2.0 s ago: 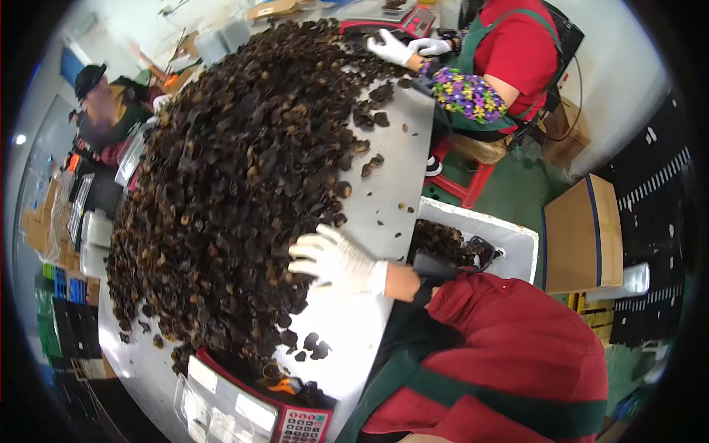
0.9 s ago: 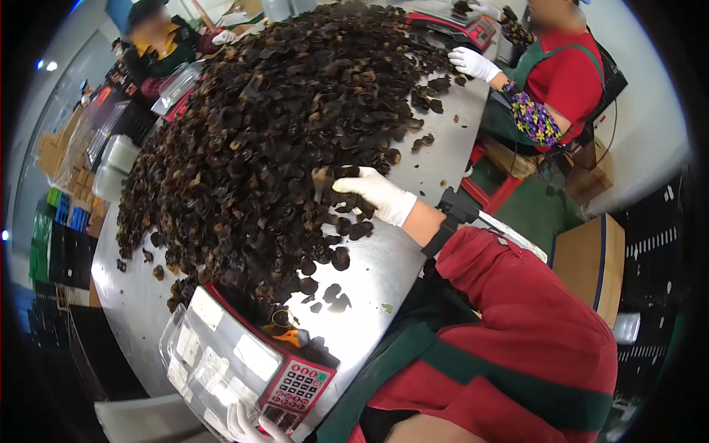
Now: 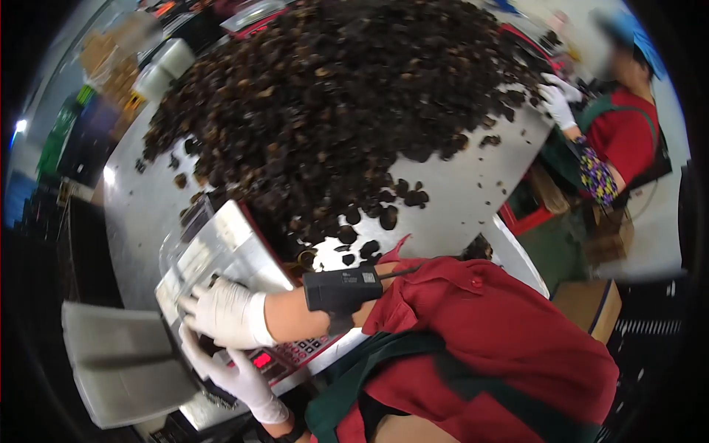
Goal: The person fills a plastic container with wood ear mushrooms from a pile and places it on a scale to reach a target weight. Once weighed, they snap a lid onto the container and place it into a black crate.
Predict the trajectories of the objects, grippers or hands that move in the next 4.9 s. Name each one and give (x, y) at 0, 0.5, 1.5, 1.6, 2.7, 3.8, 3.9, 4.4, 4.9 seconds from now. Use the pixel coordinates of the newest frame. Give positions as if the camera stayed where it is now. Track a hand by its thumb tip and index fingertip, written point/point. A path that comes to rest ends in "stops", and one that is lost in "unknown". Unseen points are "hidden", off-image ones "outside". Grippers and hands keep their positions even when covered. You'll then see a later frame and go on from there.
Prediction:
clear plastic clamshell container: (203, 277) (217, 275) (210, 281) stops
handful of wood ear mushrooms: (275, 256) (227, 308) (227, 308) (227, 308) (227, 308) hidden hidden hidden hidden
handful of wood ear mushrooms: hidden hidden (363, 198) (364, 200) (367, 193) (203, 318) (210, 323) hidden hidden
left hand: (221, 344)/(181, 331) (223, 339)/(192, 323) (210, 359)/(178, 348) (212, 363)/(180, 350) (463, 295)/(462, 262) (207, 346)/(176, 323) (220, 344)/(178, 320) (206, 355)/(160, 331) (177, 338)/(144, 315)
right hand: (217, 336)/(196, 315) (390, 221)/(391, 166) (361, 199)/(357, 189) (361, 200)/(358, 191) (369, 199)/(354, 181) (211, 324)/(191, 319) (224, 328)/(194, 323) (244, 308)/(186, 289) (392, 237)/(370, 208)

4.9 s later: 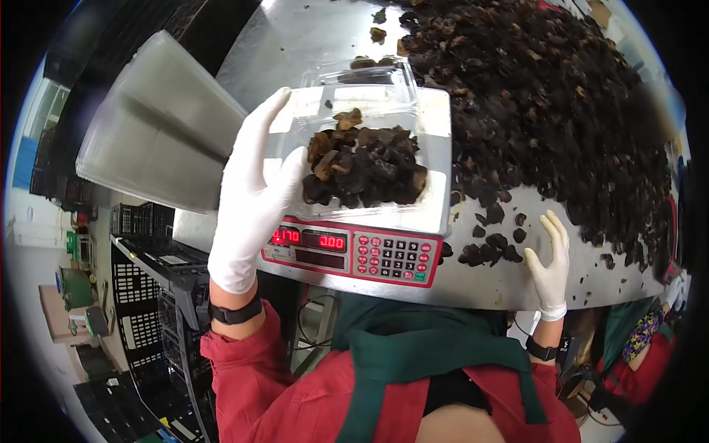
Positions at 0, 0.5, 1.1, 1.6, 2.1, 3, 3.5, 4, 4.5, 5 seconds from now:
clear plastic clamshell container: (360, 141) (360, 141) (360, 141) (360, 141) (360, 141) (352, 138) (354, 151) (343, 147) (384, 202) (252, 324)
small handful of wood ear mushrooms: (493, 248) (494, 252) (512, 243) (519, 234) (354, 162) hidden hidden hidden hidden hidden
left hand: (299, 152)/(285, 96) (396, 180)/(391, 123) (344, 204)/(334, 147) (314, 204)/(303, 147) (314, 197)/(296, 143) (316, 84)/(290, 63) (296, 165)/(285, 110) (320, 208)/(305, 165) (348, 272)/(338, 224) (187, 391)/(168, 324)
right hand: (526, 253)/(537, 218) (489, 268)/(500, 239) (502, 251)/(507, 231) (506, 243)/(507, 216) (351, 176)/(345, 138) (526, 243)/(523, 236) (505, 212)/(500, 189) (422, 176)/(405, 132) (492, 253)/(484, 187) (367, 292)/(354, 234)

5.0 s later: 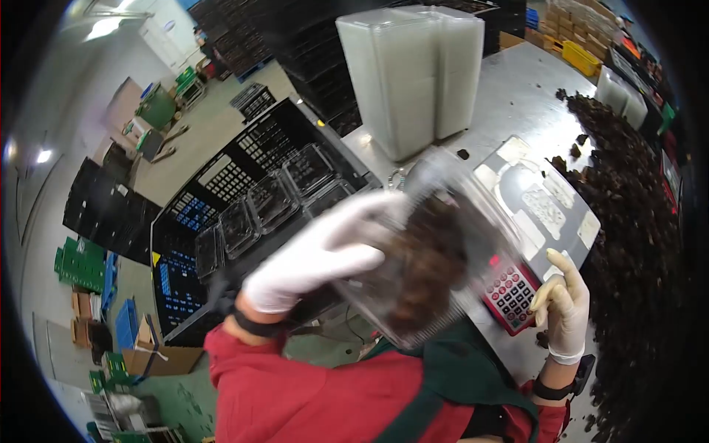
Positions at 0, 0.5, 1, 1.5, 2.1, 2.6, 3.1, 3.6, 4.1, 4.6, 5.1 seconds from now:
clear plastic clamshell container: (421, 260) (271, 229) hidden hidden hidden hidden hidden hidden hidden hidden hidden
clear plastic clamshell container: hidden hidden hidden outside (537, 200) (533, 199) (544, 206) (547, 210) stops
handful of wood ear mushrooms: hidden hidden hidden hidden hidden (589, 290) (615, 311) (595, 204) (542, 229) stops
left hand: (384, 259)/(397, 196) (245, 240)/(255, 250) (390, 12)/(392, 1) outside (534, 227)/(541, 218) (501, 212)/(527, 198) (517, 243)/(534, 237) (525, 254)/(543, 245) (519, 249)/(537, 244) (521, 253)/(539, 248) (525, 255)/(543, 250)
right hand: (558, 282)/(546, 255) (575, 269)/(566, 255) (582, 350)/(586, 336) (561, 383)/(566, 375) (577, 317)/(595, 300) (592, 299)/(603, 288) (634, 298)/(628, 294) (602, 210)/(593, 200) (606, 303)/(625, 291) (568, 304)/(588, 279) (606, 299)/(604, 296)

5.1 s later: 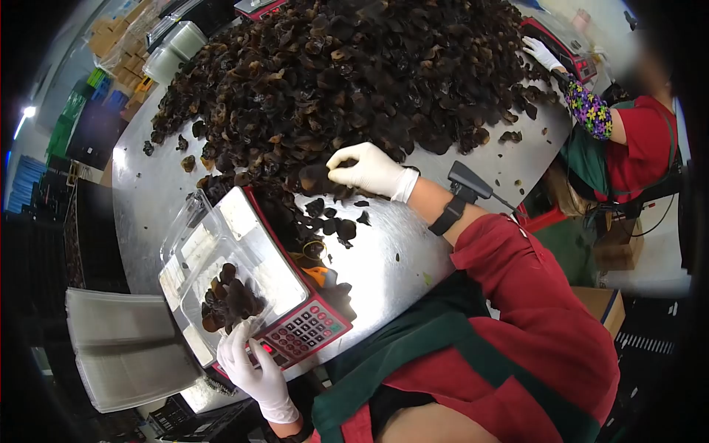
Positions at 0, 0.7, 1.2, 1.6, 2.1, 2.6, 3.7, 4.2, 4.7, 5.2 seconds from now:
handful of wood ear mushrooms: (321, 177) (191, 253) (200, 285) hidden hidden hidden hidden hidden hidden hidden
handful of wood ear mushrooms: hidden hidden hidden hidden hidden hidden (363, 216) (339, 208) (345, 181) (342, 196)
left hand: (249, 343)/(242, 326) (218, 356)/(201, 337) (226, 332)/(198, 313) (255, 371)/(246, 358) (242, 291)/(240, 277) (283, 328)/(278, 325) (232, 294)/(221, 267) (222, 316)/(207, 288) (214, 335)/(201, 312) (194, 331)/(180, 312)
right hand: (331, 175)/(329, 173) (196, 248)/(196, 244) (212, 291)/(185, 263) (399, 191)/(394, 160) (354, 219)/(344, 198) (356, 267)/(345, 248) (358, 220)/(358, 214) (336, 212)/(333, 203) (338, 180)/(334, 179) (322, 183)/(312, 187)

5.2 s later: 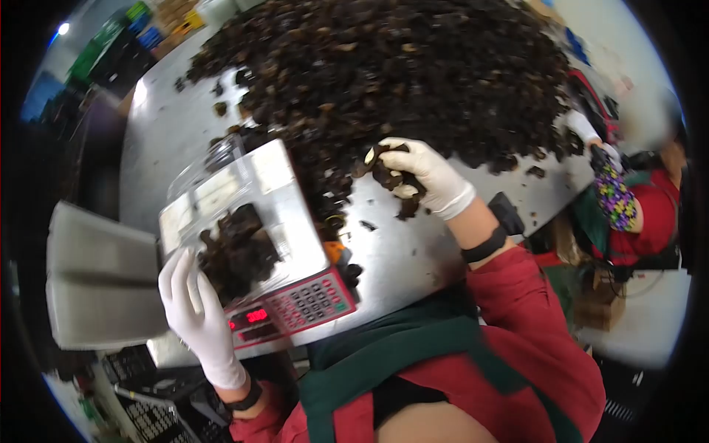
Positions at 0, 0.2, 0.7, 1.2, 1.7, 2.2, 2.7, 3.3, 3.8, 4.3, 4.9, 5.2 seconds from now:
handful of wood ear mushrooms: (393, 175) (243, 206) hidden hidden hidden hidden hidden hidden hidden hidden hidden hidden
wood ear mushroom piece: hidden hidden hidden (391, 169) (500, 242) hidden hidden hidden hidden hidden hidden hidden
wood ear mushroom piece: hidden hidden hidden hidden hidden (419, 192) (429, 194) (203, 233) hidden hidden hidden hidden
wood ear mushroom piece: hidden hidden hidden hidden hidden hidden hidden hidden hidden hidden (389, 122) (438, 178)
left hand: (197, 277)/(188, 252) (173, 279)/(168, 258) (187, 282)/(177, 249) (217, 271)/(191, 238) (194, 278)/(173, 246) (201, 276)/(198, 242) (163, 292)/(148, 253) (170, 289)/(154, 262) (218, 293)/(198, 264) (217, 293)/(189, 253) (203, 290)/(178, 252) (177, 295)/(148, 265)
right hand: (378, 158)/(367, 159) (235, 210)/(225, 202) (225, 249)/(214, 213) (381, 180)/(382, 164) (494, 252)/(492, 237) (420, 198)/(414, 187) (419, 186)/(413, 183) (210, 233)/(193, 226) (373, 139)/(367, 115) (378, 90)/(379, 74) (397, 120)/(391, 120) (442, 173)/(433, 168)

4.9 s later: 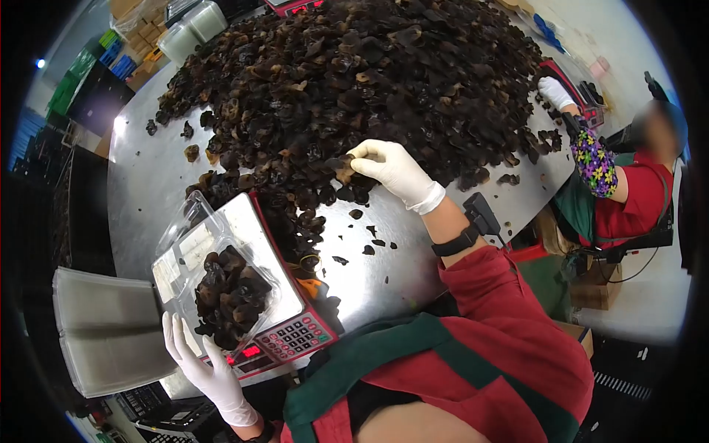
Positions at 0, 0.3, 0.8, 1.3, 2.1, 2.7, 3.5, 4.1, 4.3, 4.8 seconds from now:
clear plastic clamshell container: (219, 275) (219, 275) (219, 275) (219, 275) (219, 275) (219, 275) (219, 275) (225, 271) (226, 272) (232, 300)
wood ear mushroom piece: (343, 168) (399, 213) hidden hidden hidden hidden hidden hidden hidden hidden
wood ear mushroom clump: hidden hidden hidden (347, 157) (299, 205) (235, 299) (255, 272) hidden hidden hidden
left hand: (201, 342)/(174, 315) (180, 348)/(152, 327) (144, 338)/(128, 320) (170, 284)/(156, 266) (168, 284)/(145, 267) (241, 318)/(241, 315) (231, 374)/(227, 375) (169, 273)/(153, 267) (172, 272)/(156, 264) (215, 362)/(208, 342)
right hand: (351, 165)/(346, 165) (403, 209)/(393, 204) (455, 224)/(454, 228) (356, 161)/(340, 149) (298, 194)/(289, 207) (237, 306)/(220, 288) (252, 274)/(244, 263) (267, 253)/(255, 233) (301, 240)/(289, 231) (266, 278)/(255, 256)

